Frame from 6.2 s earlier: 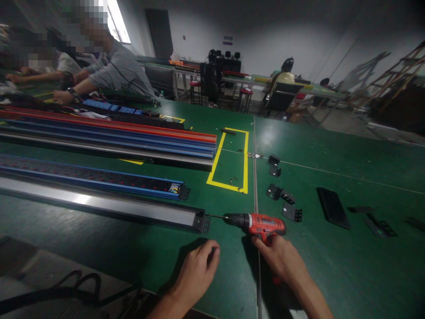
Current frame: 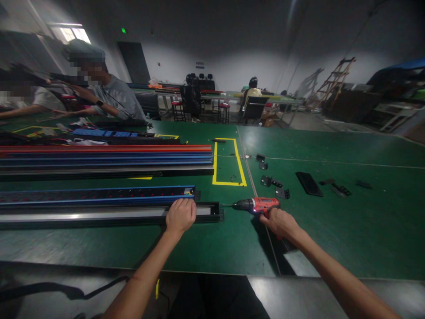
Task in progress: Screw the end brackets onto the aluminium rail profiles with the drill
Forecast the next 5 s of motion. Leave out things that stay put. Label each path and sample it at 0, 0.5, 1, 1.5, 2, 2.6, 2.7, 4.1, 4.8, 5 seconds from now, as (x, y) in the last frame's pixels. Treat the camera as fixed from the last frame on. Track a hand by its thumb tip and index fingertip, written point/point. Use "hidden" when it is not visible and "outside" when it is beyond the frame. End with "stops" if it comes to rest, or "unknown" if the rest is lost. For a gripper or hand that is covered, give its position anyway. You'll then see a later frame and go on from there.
red and black cordless drill: (264, 206) (264, 206) (263, 205) (263, 205) (263, 205) hidden hidden (265, 206) (265, 193) (265, 191)

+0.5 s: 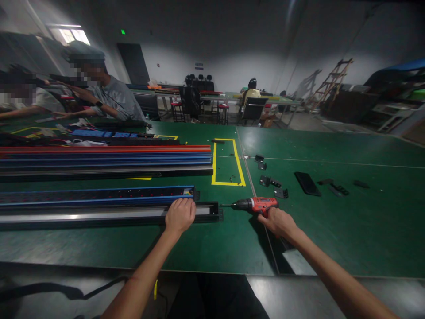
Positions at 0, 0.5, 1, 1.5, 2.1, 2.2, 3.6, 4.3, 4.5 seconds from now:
red and black cordless drill: (262, 206) (262, 205) (262, 205) (262, 205) hidden hidden (263, 206) (263, 193) (264, 190)

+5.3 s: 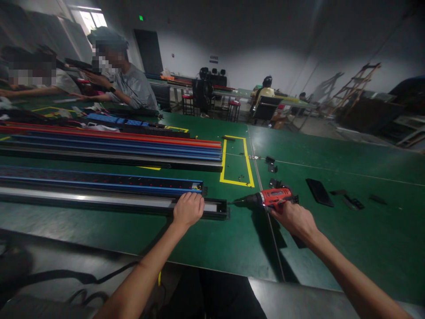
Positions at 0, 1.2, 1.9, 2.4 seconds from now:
red and black cordless drill: (274, 198) (274, 204) (272, 208) (273, 209)
right hand: (271, 208)/(282, 214) (269, 213)/(279, 222) (268, 215)/(272, 218) (275, 208)/(269, 219)

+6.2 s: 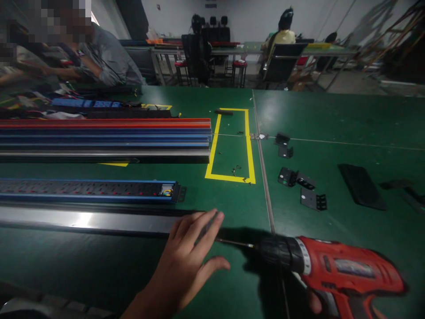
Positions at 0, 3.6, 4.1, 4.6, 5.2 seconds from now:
left hand: (221, 250)/(220, 217) (206, 231)/(206, 205) stops

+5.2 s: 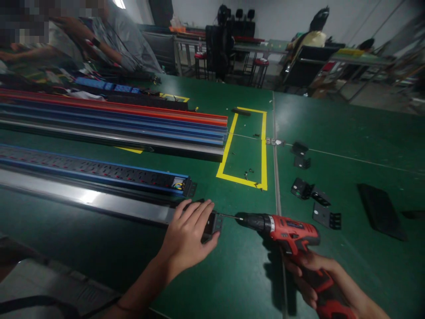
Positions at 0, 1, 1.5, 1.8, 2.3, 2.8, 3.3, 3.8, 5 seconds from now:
red and black cordless drill: (292, 235) (291, 228) stops
left hand: (215, 228)/(217, 206) (213, 244)/(213, 198) (192, 211)/(194, 207) stops
right hand: (297, 255)/(300, 272) (277, 243)/(290, 251) (276, 241)/(287, 249) stops

